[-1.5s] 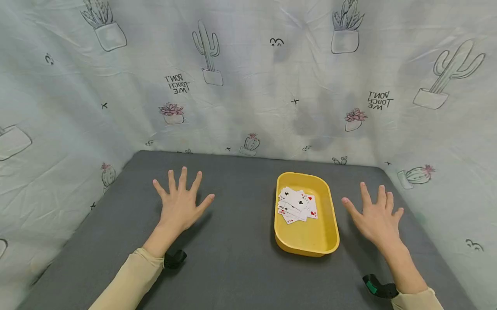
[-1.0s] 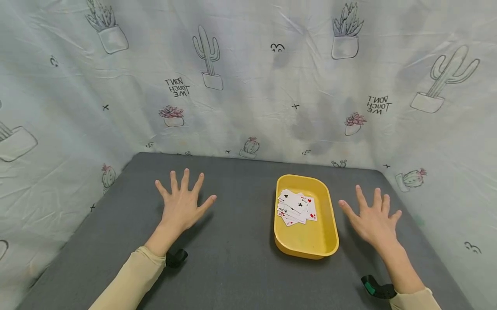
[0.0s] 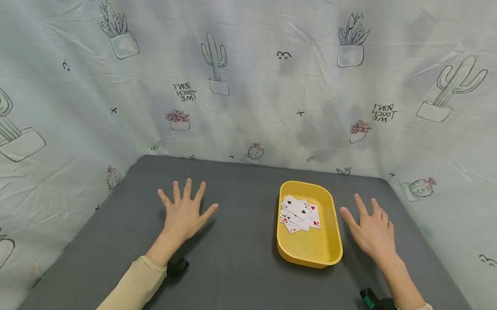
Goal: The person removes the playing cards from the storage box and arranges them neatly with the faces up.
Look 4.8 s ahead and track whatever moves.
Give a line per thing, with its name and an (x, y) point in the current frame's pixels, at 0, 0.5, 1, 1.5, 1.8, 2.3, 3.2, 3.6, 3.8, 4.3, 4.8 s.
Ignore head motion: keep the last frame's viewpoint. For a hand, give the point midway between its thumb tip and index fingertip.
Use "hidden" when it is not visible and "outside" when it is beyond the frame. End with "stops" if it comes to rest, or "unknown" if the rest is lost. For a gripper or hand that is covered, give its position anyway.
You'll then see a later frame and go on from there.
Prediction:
two of clubs playing card: (297, 207) (297, 207) (297, 207) (297, 207) (297, 207) (304, 213) (315, 222) (313, 220) (315, 219) (318, 220) (320, 217)
left hand: (207, 196) (221, 202) (248, 203) (271, 199) (294, 196) (303, 200) (311, 202) (309, 201) (309, 201) (310, 206) (311, 210)
right hand: (351, 204) (341, 212) (335, 217) (335, 217) (334, 216) (336, 218) stops

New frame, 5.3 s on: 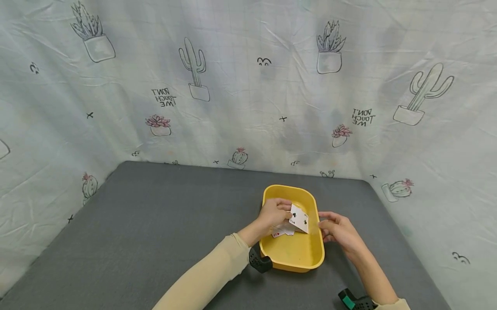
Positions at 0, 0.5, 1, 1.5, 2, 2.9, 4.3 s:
two of clubs playing card: (299, 218) (299, 219) (299, 220) (301, 220) (291, 204) (243, 211) (240, 214)
left hand: (291, 211) (292, 214) (292, 215) (295, 218) (282, 203) (235, 218) (229, 219)

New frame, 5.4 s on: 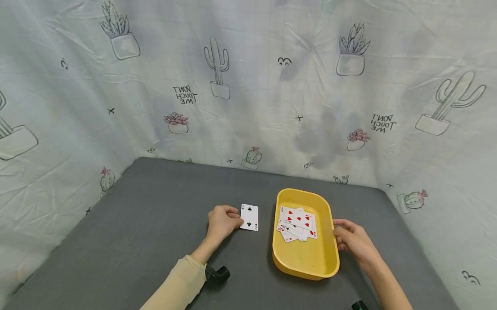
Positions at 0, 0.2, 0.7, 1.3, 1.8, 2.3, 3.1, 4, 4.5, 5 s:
five of hearts playing card: (301, 220) (301, 220) (301, 220) (301, 220) (301, 220) (319, 224) (319, 223) (320, 218) (322, 222) (324, 223)
left hand: (237, 219) (238, 217) (241, 212) (296, 204) (307, 212) (319, 219) (312, 209) (306, 211) (311, 219) (313, 219)

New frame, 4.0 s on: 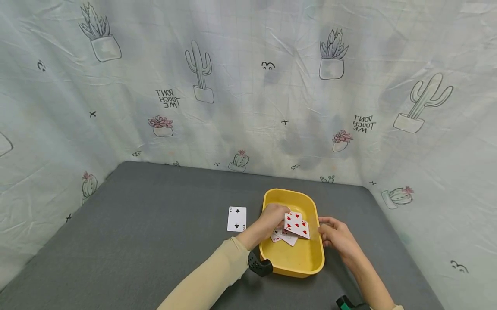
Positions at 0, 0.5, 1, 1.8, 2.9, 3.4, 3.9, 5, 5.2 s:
five of hearts playing card: (297, 226) (299, 228) (300, 230) (253, 205) (214, 208) (213, 213) (213, 216) stops
left hand: (288, 215) (293, 223) (294, 223) (245, 203) (207, 212) (203, 215) (202, 216) (200, 220) (200, 221)

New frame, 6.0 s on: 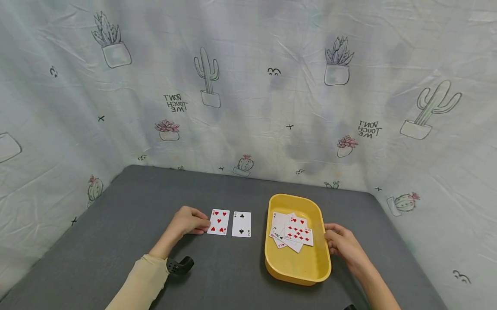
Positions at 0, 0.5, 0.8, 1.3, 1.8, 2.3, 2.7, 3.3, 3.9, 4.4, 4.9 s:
nine of diamonds playing card: (299, 234) (299, 234) (299, 234) (299, 234) (299, 234) (300, 232) (301, 231) (302, 232) (305, 228) (254, 205) (206, 200)
left hand: (205, 224) (205, 223) (217, 216) (287, 220) (293, 223) (292, 221) (291, 220) (295, 233) (295, 225) (249, 198) (202, 193)

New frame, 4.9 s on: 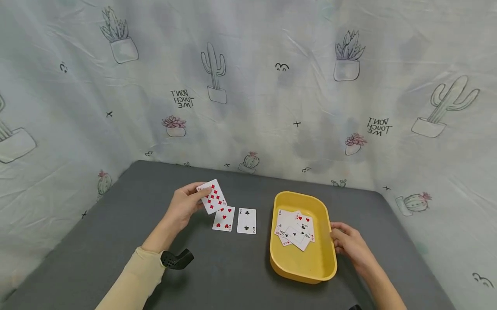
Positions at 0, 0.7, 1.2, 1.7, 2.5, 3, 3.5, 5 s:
nine of diamonds playing card: (212, 196) (195, 202) (196, 209) (199, 212) stops
left hand: (207, 190) (191, 192) (191, 199) (193, 204) (192, 206) (194, 207) (193, 206) (196, 198)

